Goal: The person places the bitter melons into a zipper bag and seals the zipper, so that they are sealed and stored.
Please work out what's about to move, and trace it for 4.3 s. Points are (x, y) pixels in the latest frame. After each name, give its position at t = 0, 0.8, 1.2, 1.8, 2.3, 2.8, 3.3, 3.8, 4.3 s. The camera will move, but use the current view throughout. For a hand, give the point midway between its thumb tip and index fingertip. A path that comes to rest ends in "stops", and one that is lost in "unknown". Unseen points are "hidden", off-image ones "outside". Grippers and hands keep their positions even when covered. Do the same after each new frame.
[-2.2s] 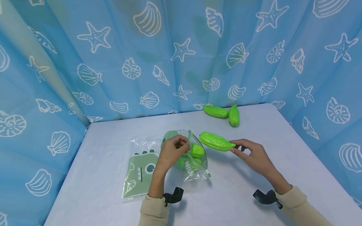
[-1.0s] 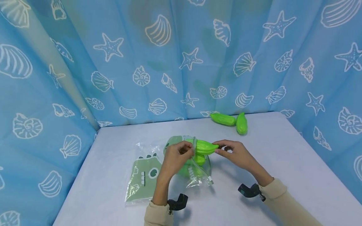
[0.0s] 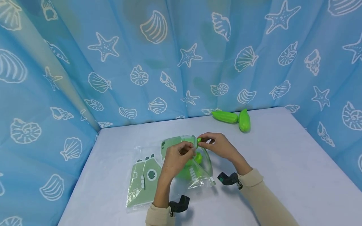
green bitter melon: (244, 121) (243, 119) (245, 119) (248, 119) (257, 119) (249, 129) (236, 140) (219, 152) (209, 155)
right hand: (201, 140) (237, 117) (246, 120) (250, 121) (260, 122) (253, 131) (243, 143) (227, 153) (216, 155)

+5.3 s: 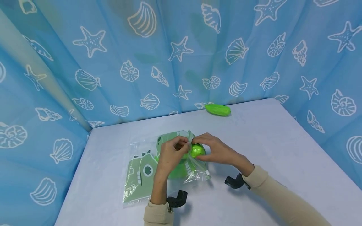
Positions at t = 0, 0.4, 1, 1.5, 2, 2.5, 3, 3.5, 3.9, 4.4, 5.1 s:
green bitter melon: (218, 110) (218, 110) (218, 110) (218, 110) (218, 111) (218, 110) (217, 111) (221, 116) (219, 122) (210, 133) (206, 142)
right hand: (196, 149) (190, 147) (193, 145) (215, 121) (225, 112) (225, 110) (225, 112) (230, 117) (228, 125) (221, 134) (217, 142)

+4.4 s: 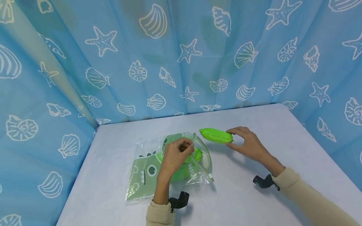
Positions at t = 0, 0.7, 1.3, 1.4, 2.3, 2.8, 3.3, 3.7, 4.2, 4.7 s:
green bitter melon: (216, 136) (211, 145) (203, 147) (202, 147) (198, 147) (196, 148) hidden hidden hidden hidden
right hand: (227, 138) (222, 145) (213, 146) (212, 146) (202, 145) (200, 146) (199, 144) (197, 144) (206, 138) (214, 132)

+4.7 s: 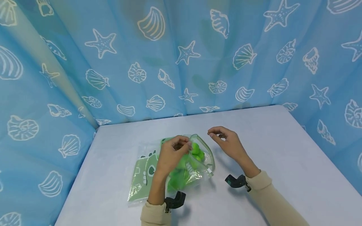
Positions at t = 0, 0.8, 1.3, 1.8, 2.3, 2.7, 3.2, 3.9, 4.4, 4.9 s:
clear zipper bag with green dinosaur print: (171, 169) (206, 162) (209, 163) (208, 157) (214, 146) (208, 140) (206, 136) (208, 139) stops
left hand: (194, 142) (189, 131) (191, 133) (185, 132) (192, 143) (170, 129) (168, 124) (170, 126) (170, 126) (168, 125)
right hand: (212, 133) (224, 129) (223, 140) (241, 126) (257, 119) (259, 113) (207, 119) (171, 124) (180, 124) (195, 121)

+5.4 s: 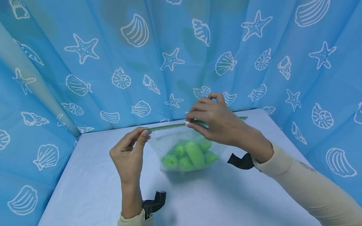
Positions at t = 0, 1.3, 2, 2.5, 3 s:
right hand: (191, 124) (217, 122) (227, 119) (235, 118) (236, 123)

